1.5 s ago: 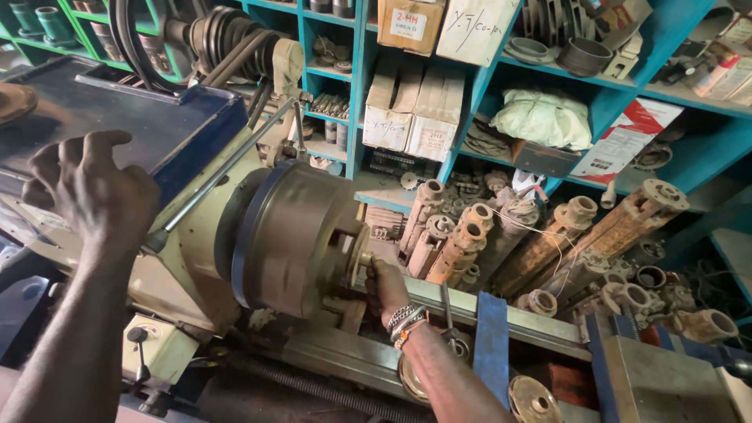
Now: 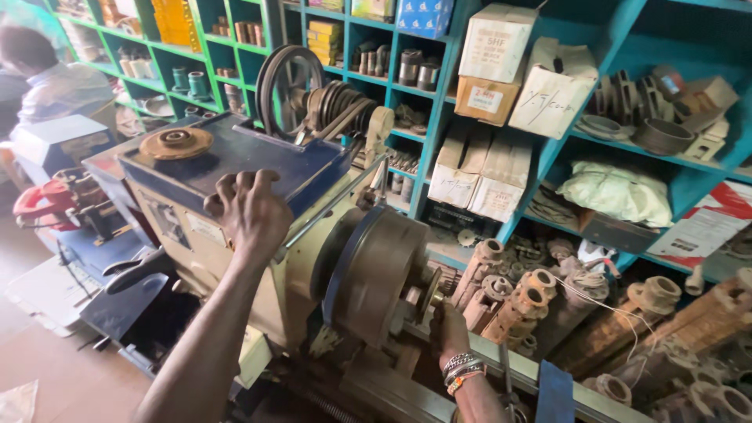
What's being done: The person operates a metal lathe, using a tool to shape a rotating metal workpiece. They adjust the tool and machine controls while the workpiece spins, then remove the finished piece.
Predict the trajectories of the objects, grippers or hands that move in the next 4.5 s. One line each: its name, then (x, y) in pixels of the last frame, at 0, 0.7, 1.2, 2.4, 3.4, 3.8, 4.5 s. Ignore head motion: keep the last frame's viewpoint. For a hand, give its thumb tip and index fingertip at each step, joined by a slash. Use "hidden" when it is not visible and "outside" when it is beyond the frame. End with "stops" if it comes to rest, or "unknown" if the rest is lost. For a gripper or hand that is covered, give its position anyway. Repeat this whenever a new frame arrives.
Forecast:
small piece of sandpaper: (436, 303) (439, 303) hidden (437, 309) hidden hidden (460, 312)
left hand: (273, 198)/(274, 176) (283, 191)/(277, 178) (289, 215)/(279, 193) (285, 223)/(283, 199) (285, 222)/(284, 201) stops
right hand: (444, 301)/(444, 317) (445, 294)/(446, 312) (442, 294)/(432, 308) (446, 297)/(442, 315) (448, 303)/(435, 305) (443, 300)/(430, 299) (474, 315)/(461, 320)

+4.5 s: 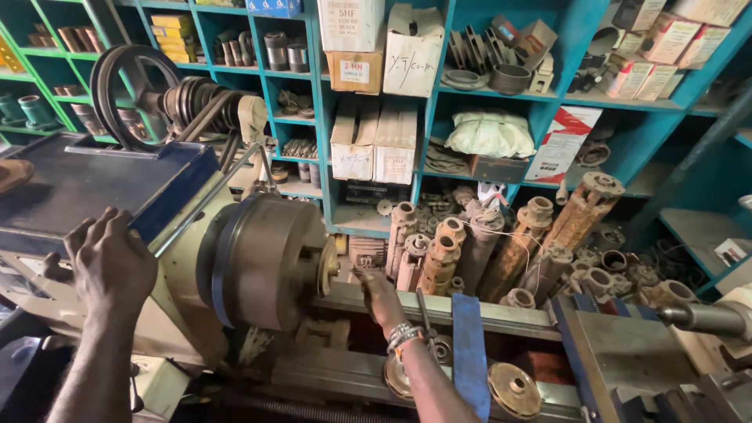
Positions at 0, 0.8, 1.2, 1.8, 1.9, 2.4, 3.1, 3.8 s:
small piece of sandpaper: (357, 274) (339, 269) (342, 272) (342, 270) (342, 270) (339, 268) (344, 269) hidden
left hand: (132, 234)/(129, 220) (129, 236)/(126, 220) (128, 234)/(125, 219) (129, 237)/(124, 217) (128, 237)/(123, 215) (128, 241)/(120, 220) (129, 240)/(122, 217) (123, 253)/(82, 216)
right hand: (370, 273)/(361, 281) (342, 277)/(348, 285) (348, 265)/(359, 279) (345, 265)/(357, 280) (343, 266)/(356, 280) (343, 268)/(350, 284) (344, 275)/(343, 272) (354, 384)/(356, 367)

